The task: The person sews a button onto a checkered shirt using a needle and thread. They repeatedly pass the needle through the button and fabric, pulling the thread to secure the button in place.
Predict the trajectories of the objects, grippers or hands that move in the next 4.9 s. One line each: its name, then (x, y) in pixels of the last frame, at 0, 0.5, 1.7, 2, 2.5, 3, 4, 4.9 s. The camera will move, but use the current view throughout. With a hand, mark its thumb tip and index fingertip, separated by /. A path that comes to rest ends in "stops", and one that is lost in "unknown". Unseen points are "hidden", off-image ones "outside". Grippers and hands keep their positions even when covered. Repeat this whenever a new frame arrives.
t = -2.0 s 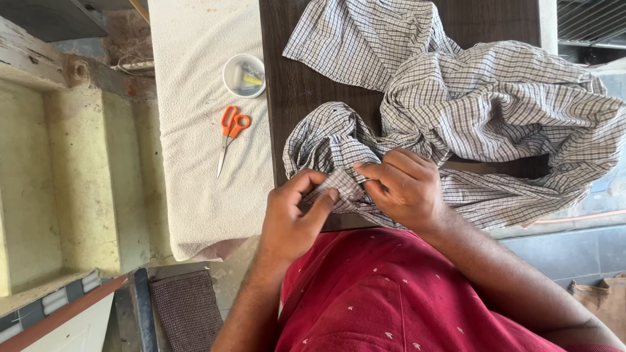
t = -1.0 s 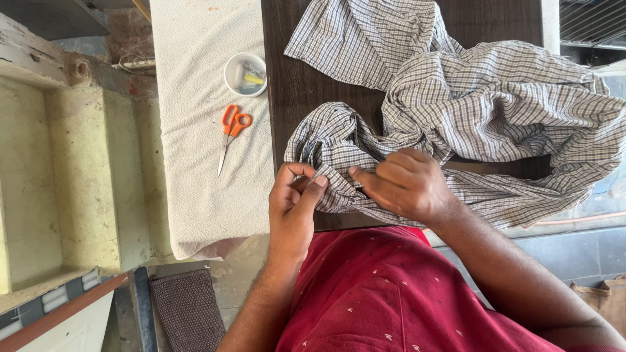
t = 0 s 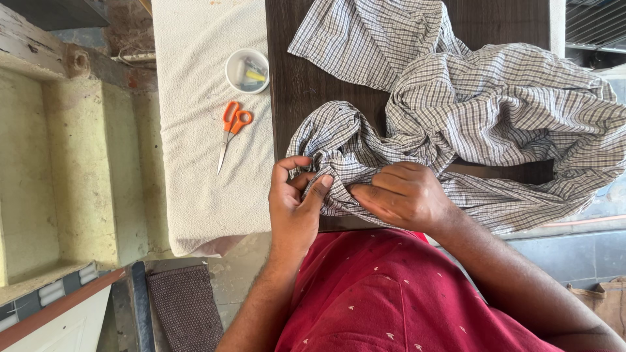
left hand: (326, 180)/(310, 164) (316, 187)/(330, 187) (327, 176)/(336, 169) (330, 178)/(337, 168) (343, 179)/(348, 179) (342, 177)/(350, 175) (335, 174)/(342, 178) (338, 184)/(328, 157)
right hand: (358, 196)/(358, 191) (361, 181)/(364, 175) (357, 174)/(356, 169) (354, 172)/(352, 169) (357, 173)/(357, 173) (361, 176)/(365, 169) (355, 193)/(348, 165) (370, 188)/(361, 167)

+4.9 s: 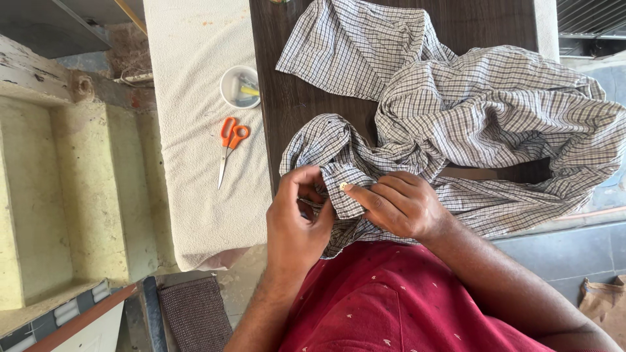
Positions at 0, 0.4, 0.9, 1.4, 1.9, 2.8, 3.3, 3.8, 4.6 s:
small white button: (343, 186) (350, 191) (358, 197) (359, 199) (360, 202) (365, 202) (364, 201) (365, 204) (370, 204)
left hand: (330, 201)/(319, 175) (332, 192)/(344, 186) (350, 200)/(354, 192) (354, 205)/(351, 205) (347, 208)/(345, 207) (360, 208)/(360, 205) (358, 207)/(362, 198) (344, 206)/(348, 199) (364, 213)/(365, 204)
right hand: (362, 203)/(351, 184) (371, 197)/(359, 189) (375, 200)/(365, 197) (369, 202)/(365, 197) (369, 206)/(366, 201) (375, 207)/(372, 200) (368, 204)/(374, 203) (374, 207)/(372, 201) (373, 203)/(377, 202)

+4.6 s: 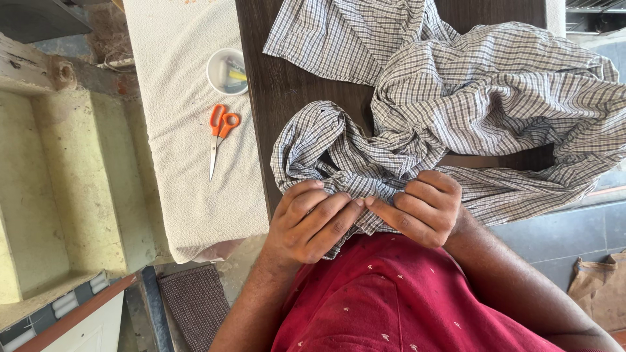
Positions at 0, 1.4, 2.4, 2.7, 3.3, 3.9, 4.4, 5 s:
small white button: (365, 200) (352, 178) (354, 176) (356, 178) (357, 185) hidden hidden hidden
left hand: (359, 210)/(360, 201) (296, 199)/(304, 211) (299, 197)/(309, 206) (302, 198)/(309, 203) (346, 194)/(349, 185) (346, 186)/(348, 175) (342, 164)/(342, 165) (346, 161)/(341, 167)
right hand: (368, 199)/(373, 198) (370, 183)/(357, 174) (369, 179)/(361, 176) (367, 175)/(364, 179) (373, 190)/(366, 183) (366, 191)/(364, 172) (413, 192)/(383, 163) (418, 163)/(387, 118)

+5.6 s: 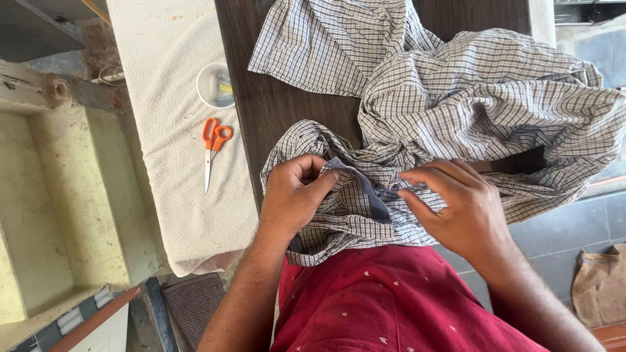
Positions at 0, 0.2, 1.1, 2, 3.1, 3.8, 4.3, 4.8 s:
left hand: (335, 174)/(332, 180) (334, 174)/(332, 179) (333, 175)/(331, 180) (332, 176)/(330, 181) (336, 175)/(338, 178) (340, 177)/(336, 178) (347, 186)/(341, 181) (349, 187)/(343, 185)
right hand: (401, 193)/(405, 178) (392, 198)/(393, 179) (402, 186)/(408, 184) (432, 199)/(407, 178) (365, 194)/(361, 184) (362, 194)/(358, 187) (360, 197)/(358, 194) (358, 195)/(360, 194)

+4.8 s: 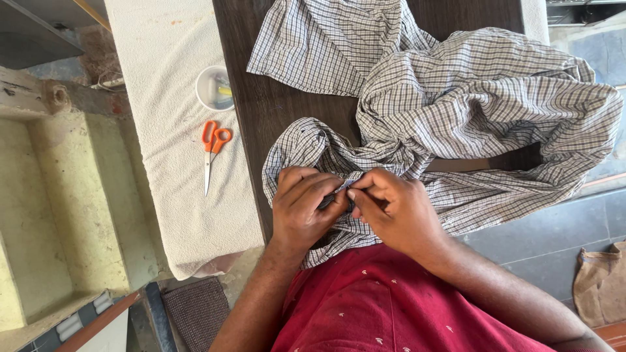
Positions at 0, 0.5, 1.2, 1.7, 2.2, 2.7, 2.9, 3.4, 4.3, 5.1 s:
small white button: hidden hidden (336, 176) (334, 182) (333, 187) (331, 191) (328, 190) (327, 186) (326, 184) (321, 196)
sewing needle with thread: (347, 192) (347, 194) hidden hidden (354, 156) (463, 72) (487, 47) (359, 156) hidden hidden
left hand: (344, 185)/(339, 184) (343, 190)/(337, 184) (325, 183)/(329, 177) (326, 193)/(329, 181) (312, 190)/(327, 182) (311, 198)/(326, 189) (310, 196)/(324, 188) (304, 194)/(321, 186) (298, 190)/(319, 184) (308, 187)/(311, 205)
right hand: (353, 193)/(355, 193) (354, 206)/(369, 192) (371, 172)/(368, 162) (341, 182)/(344, 181) (353, 156)/(349, 161) (453, 62)/(449, 71) (486, 47)/(478, 61) (364, 175)/(352, 160) (337, 204)/(333, 190) (339, 228)/(332, 212)

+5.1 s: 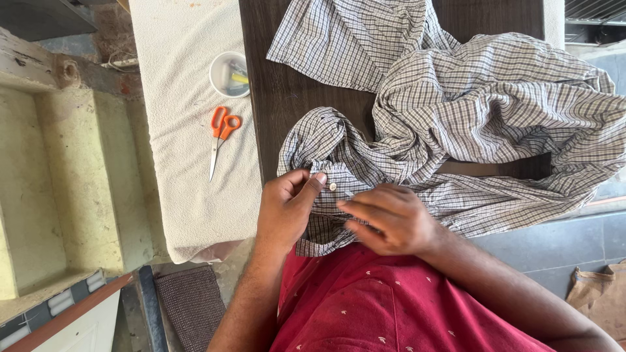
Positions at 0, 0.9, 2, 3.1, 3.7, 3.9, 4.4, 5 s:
checkered shirt: (435, 122) (433, 128) (431, 125) (431, 125) (429, 126) stops
small white button: (333, 186) hidden (325, 189) (329, 194) (325, 193) (324, 193) (322, 191) (319, 189)
left hand: (321, 176)/(322, 194) (327, 195)/(329, 194) (315, 191)/(322, 192) (302, 188)/(315, 190) (316, 196)/(324, 197) (319, 196)/(325, 200) (319, 200)/(323, 195) (317, 193)/(315, 206)
right hand: (349, 220)/(344, 203) (336, 197)/(339, 188) (337, 196)/(338, 192) (339, 195)/(332, 187) (330, 199)/(330, 189) (329, 198)/(328, 191) (325, 197)/(323, 192) (328, 190)/(319, 183)

